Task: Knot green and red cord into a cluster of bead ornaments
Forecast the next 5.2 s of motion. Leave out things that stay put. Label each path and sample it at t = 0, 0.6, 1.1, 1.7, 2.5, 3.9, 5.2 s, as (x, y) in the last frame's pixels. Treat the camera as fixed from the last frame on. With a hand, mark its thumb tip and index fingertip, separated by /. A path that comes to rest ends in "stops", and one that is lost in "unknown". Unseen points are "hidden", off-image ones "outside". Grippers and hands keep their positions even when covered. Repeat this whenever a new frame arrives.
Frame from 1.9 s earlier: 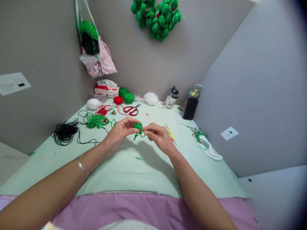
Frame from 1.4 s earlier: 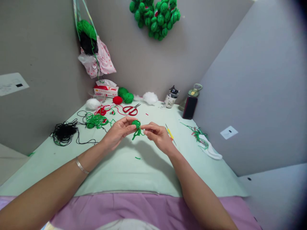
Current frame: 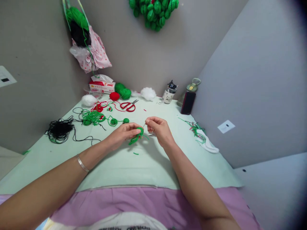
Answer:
green yarn ball ornament with stem and loop: (138, 134) (138, 135) (140, 135) (139, 133) (134, 124) (135, 125) (137, 130)
thin metal needle: (144, 125) hidden hidden (163, 116) (139, 124) hidden hidden
left hand: (143, 131)/(143, 131) (142, 130)/(143, 131) (145, 134)/(145, 134) (143, 133)/(143, 130) (136, 123)/(137, 118) (136, 125)/(136, 118) (141, 128)/(140, 127)
right hand: (147, 120)/(147, 123) (142, 123)/(143, 126) (147, 119)/(150, 122) (159, 112)/(159, 115) (141, 125)/(141, 128) (139, 126)/(138, 128) (142, 125)/(142, 127)

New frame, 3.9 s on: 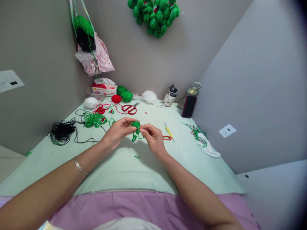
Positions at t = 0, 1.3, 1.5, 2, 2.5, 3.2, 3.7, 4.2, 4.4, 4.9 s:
green yarn ball ornament with stem and loop: (136, 128) (138, 134) (139, 135) (139, 137) (136, 135) (137, 137) (135, 130) (136, 130) (138, 133) (139, 136)
orange-handled thread snips: (166, 137) (166, 137) (166, 137) (166, 137) (166, 137) (166, 137) (153, 134) (145, 127) (143, 129) (145, 133)
left hand: (138, 128)/(137, 121) (142, 131)/(141, 130) (143, 133)/(142, 131) (142, 133)/(142, 134) (140, 130)/(140, 131) (141, 131)/(145, 131) (139, 132)/(140, 123) (138, 133)/(142, 118) (140, 137)/(144, 121) (140, 140)/(147, 125)
right hand: (141, 129)/(139, 131) (143, 128)/(143, 130) (143, 128)/(144, 130) (152, 121)/(153, 123) (149, 123)/(149, 129) (154, 119)/(154, 124) (156, 138)/(154, 137) (148, 128)/(144, 129) (147, 131)/(143, 132) (147, 134)/(146, 136)

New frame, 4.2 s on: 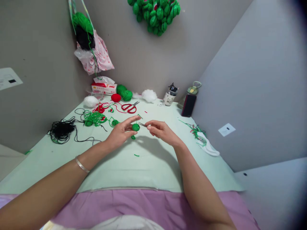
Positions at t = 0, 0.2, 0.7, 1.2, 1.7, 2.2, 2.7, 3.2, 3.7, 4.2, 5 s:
green yarn ball ornament with stem and loop: (135, 128) (137, 131) (138, 135) (133, 128) (136, 142) (138, 147) stops
small green yarn ball with tail: (127, 122) (127, 122) (127, 122) (127, 122) (127, 123) (128, 123) (132, 119) (138, 126) (150, 118) (131, 136) hidden
orange-handled thread snips: (145, 126) (143, 128) (144, 131) (151, 137) (149, 138) stops
thin metal needle: hidden hidden hidden hidden (150, 125) (149, 127) (148, 128) (150, 122) (154, 115) (148, 121) hidden
short green yarn offcut: (140, 117) (146, 118) (140, 120) hidden hidden hidden hidden (126, 116) stops
left hand: (138, 132)/(141, 117) (139, 136)/(144, 120) (139, 139)/(146, 124) (138, 128)/(139, 118) (132, 119)/(132, 114) (129, 125)/(131, 121) (132, 117)/(132, 121) (138, 124)/(137, 130) (139, 129)/(139, 135) (133, 117)/(133, 123) (137, 128)/(142, 121)
right hand: (148, 127)/(144, 127) (146, 130)/(142, 131) (147, 133)/(145, 135) (149, 133)/(147, 135) (136, 144)/(137, 144) (154, 128)/(152, 129) (150, 128)/(148, 128) (140, 131)/(138, 131) (151, 119)/(151, 119) (148, 122)/(148, 121) (142, 126)/(138, 127)

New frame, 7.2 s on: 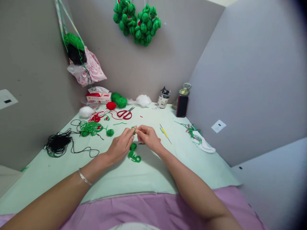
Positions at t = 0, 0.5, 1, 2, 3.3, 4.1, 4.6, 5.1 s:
small green yarn ball with tail: hidden hidden hidden hidden hidden hidden (133, 145) (149, 137)
thin metal needle: hidden hidden hidden (133, 131) (132, 132) (135, 131) (138, 128) (142, 125)
left hand: (133, 137)/(137, 130) (131, 137)/(137, 129) (130, 137)/(138, 129) (132, 132)/(131, 132) (132, 132)/(131, 133) (128, 128)/(126, 129) (137, 137)/(135, 140) (137, 168)/(138, 161)
right hand: (135, 131)/(135, 135) (136, 130)/(139, 135) (135, 132)/(138, 137) (134, 132)/(134, 136) (134, 135)/(132, 138) (136, 131)/(137, 133) (139, 127)/(140, 128) (149, 120)/(150, 122)

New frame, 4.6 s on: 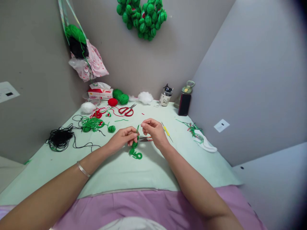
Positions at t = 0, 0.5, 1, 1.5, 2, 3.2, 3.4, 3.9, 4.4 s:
green yarn ball ornament with stem and loop: (135, 151) (136, 154) (137, 149) (135, 132) (135, 133) (136, 132) (137, 132) (133, 137) (129, 130)
small green yarn ball with tail: (136, 142) (152, 134) (149, 135) (145, 138) (141, 140) (140, 141) (142, 139) (137, 140) hidden
thin metal needle: (141, 125) (145, 122) (149, 119) hidden hidden hidden hidden hidden hidden
left hand: (140, 134)/(137, 137) (138, 164)/(140, 158) (137, 155)/(141, 150) (132, 125)/(131, 128) (134, 127)/(133, 128) (133, 127)/(133, 126) (134, 124)/(136, 132) (135, 129)/(135, 131) (130, 122)/(129, 124)
right hand: (141, 124)/(143, 125) (152, 117)/(153, 119) (148, 120)/(149, 121) (142, 124)/(142, 124) (140, 127)/(140, 128) (140, 126)/(141, 127) (137, 128)/(139, 129) (138, 135)/(132, 133) (140, 134)/(133, 128)

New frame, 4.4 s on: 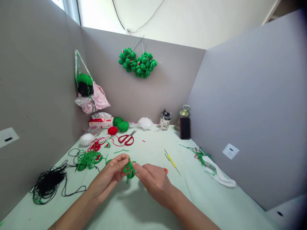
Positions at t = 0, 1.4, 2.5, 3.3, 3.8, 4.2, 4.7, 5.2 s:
green yarn ball ornament with stem and loop: (129, 169) (130, 181) (126, 185) (125, 184) (125, 184) (126, 184) (129, 184) (128, 187)
small green yarn ball with tail: hidden (139, 184) (131, 189) (130, 187) (132, 185) (134, 185) (140, 183) (139, 196)
left hand: (129, 158)/(128, 160) (137, 166)/(137, 172) (138, 166)/(135, 171) (137, 166)/(134, 170) (135, 164)/(134, 169) (135, 165)/(133, 168) (137, 165)/(136, 167) (141, 173)/(136, 178)
right hand: (142, 173)/(133, 166) (140, 164)/(139, 167) (140, 165)/(141, 166) (141, 165)/(141, 166) (141, 167)/(139, 170) (140, 167)/(138, 169) (141, 163)/(138, 167) (140, 165)/(142, 168)

